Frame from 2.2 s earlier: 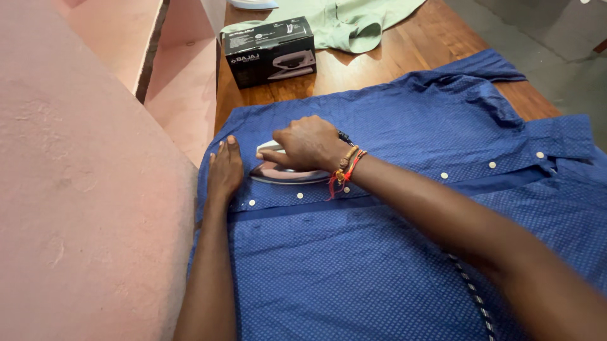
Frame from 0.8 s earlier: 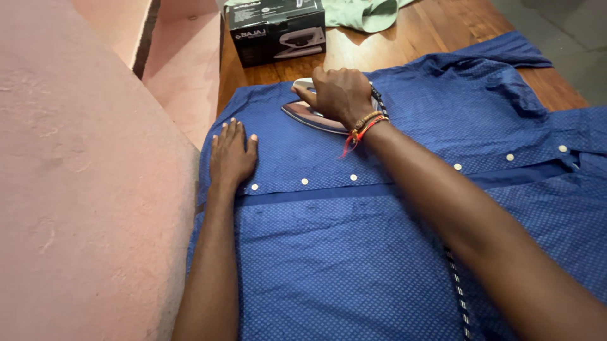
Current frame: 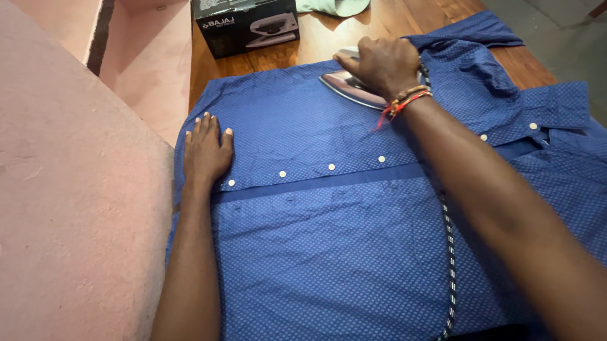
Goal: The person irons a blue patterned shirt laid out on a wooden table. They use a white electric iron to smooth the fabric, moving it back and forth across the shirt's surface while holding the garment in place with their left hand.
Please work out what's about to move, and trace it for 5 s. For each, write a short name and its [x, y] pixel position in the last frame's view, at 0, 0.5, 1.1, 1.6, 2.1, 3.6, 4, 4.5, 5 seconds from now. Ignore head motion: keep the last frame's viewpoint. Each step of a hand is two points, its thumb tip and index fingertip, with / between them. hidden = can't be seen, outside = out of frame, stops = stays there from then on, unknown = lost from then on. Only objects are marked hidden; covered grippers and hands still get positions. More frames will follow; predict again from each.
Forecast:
white and pink electric iron: [368, 81] [400, 83] [386, 101] [337, 109] [303, 133] [341, 94] [431, 83] [459, 72] [360, 116]
right hand: [337, 59]/[369, 58] [372, 60]/[401, 57] [351, 81]/[385, 79] [303, 101]/[334, 87] [269, 134]/[300, 112] [310, 74]/[341, 73] [405, 57]/[441, 61] [431, 49]/[468, 54] [330, 109]/[365, 94]

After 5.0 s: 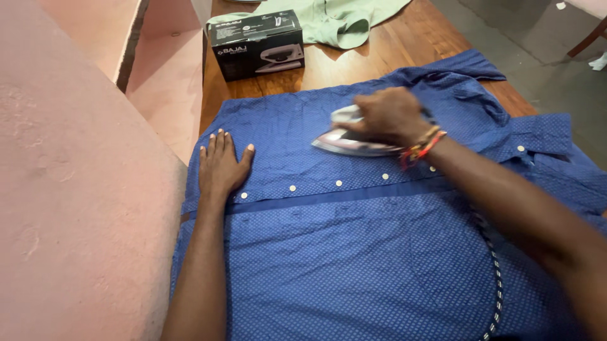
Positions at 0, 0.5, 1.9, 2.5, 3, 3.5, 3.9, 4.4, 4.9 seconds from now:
white and pink electric iron: [365, 135] [290, 166] [353, 153] [386, 121] [427, 111] [460, 113] [449, 115] [427, 117] [400, 123]
left hand: [250, 147]/[224, 132] [231, 138]/[225, 133] [241, 147]/[224, 131] stops
right hand: [338, 129]/[369, 116] [258, 167]/[286, 146] [322, 143]/[355, 135] [353, 106]/[386, 104] [398, 91]/[431, 87] [433, 92]/[467, 92] [423, 93]/[454, 95] [399, 96]/[431, 97] [371, 102]/[403, 104]

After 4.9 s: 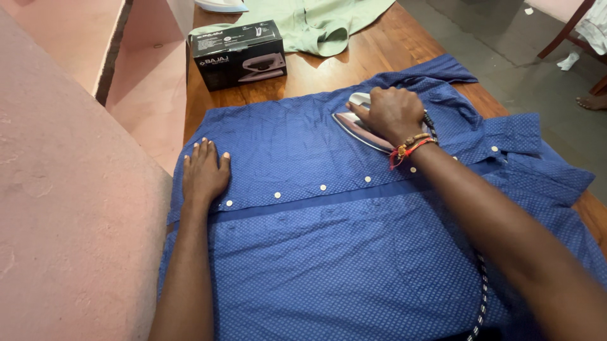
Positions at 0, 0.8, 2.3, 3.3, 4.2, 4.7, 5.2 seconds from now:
white and pink electric iron: [377, 126] [331, 140] [281, 144] [354, 114] [407, 132] [396, 153] [377, 126]
right hand: [349, 107]/[379, 108] [300, 127]/[329, 122] [247, 129]/[274, 122] [323, 97]/[352, 95] [381, 124]/[409, 115] [373, 149]/[400, 134] [349, 108]/[380, 106]

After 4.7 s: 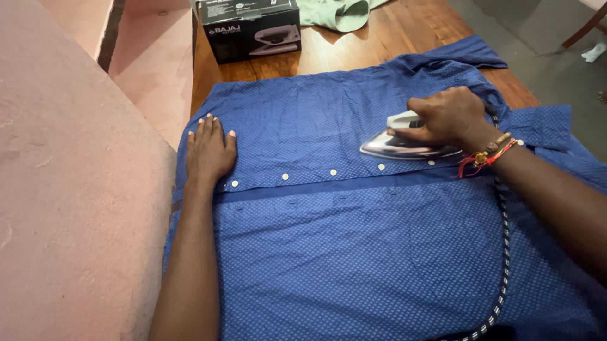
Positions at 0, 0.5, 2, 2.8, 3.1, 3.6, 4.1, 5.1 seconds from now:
white and pink electric iron: [417, 139] [399, 109] [289, 155] [325, 121] [350, 100] [402, 96] [453, 111] [389, 141]
right hand: [392, 134]/[423, 119] [370, 87]/[404, 87] [255, 148]/[288, 134] [291, 106]/[328, 100] [317, 81]/[349, 76] [376, 76]/[409, 73] [430, 100]/[467, 93] [371, 139]/[397, 119]

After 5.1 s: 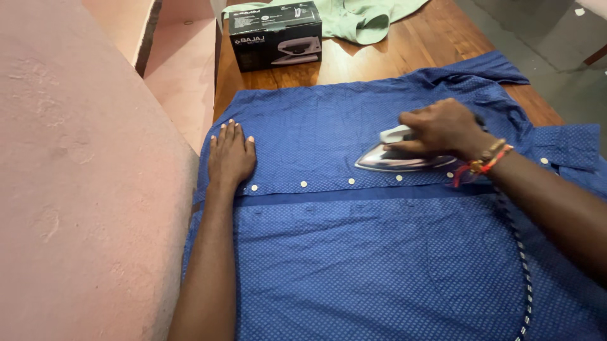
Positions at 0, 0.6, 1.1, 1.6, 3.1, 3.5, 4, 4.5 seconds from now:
white and pink electric iron: [410, 153] [362, 131] [345, 145] [318, 158] [300, 126] [334, 139] [379, 150] [393, 116]
right hand: [392, 150]/[418, 132] [332, 117]/[364, 111] [318, 140]/[346, 127] [289, 154]/[316, 139] [268, 109]/[296, 104] [304, 126]/[337, 119] [352, 137]/[386, 131] [365, 97]/[395, 96]

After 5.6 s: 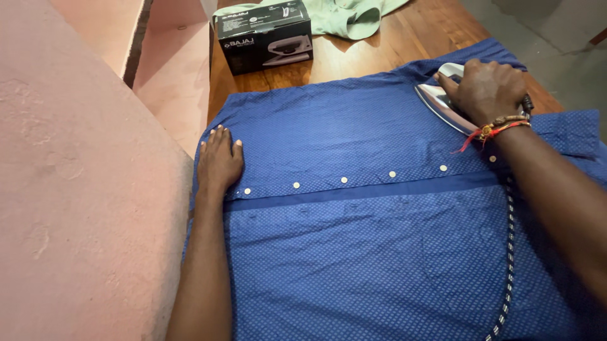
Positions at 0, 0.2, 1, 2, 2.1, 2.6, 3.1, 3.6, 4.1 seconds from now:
white and pink electric iron: [467, 102] [458, 101] [407, 112] [278, 153] [275, 149] [273, 122] [298, 106] [343, 99] [394, 94]
left hand: [239, 142]/[225, 127] [239, 141]/[225, 127] [238, 141]/[225, 127] [219, 126]/[221, 129] [220, 127]/[221, 129] [239, 141]/[224, 128] [240, 141]/[224, 128] unknown
right hand: [438, 79]/[472, 80] [432, 79]/[465, 80] [375, 97]/[407, 92] [240, 146]/[269, 133] [238, 139]/[266, 127] [238, 109]/[271, 99] [267, 90]/[296, 86] [314, 81]/[342, 77] [368, 75]/[398, 76]

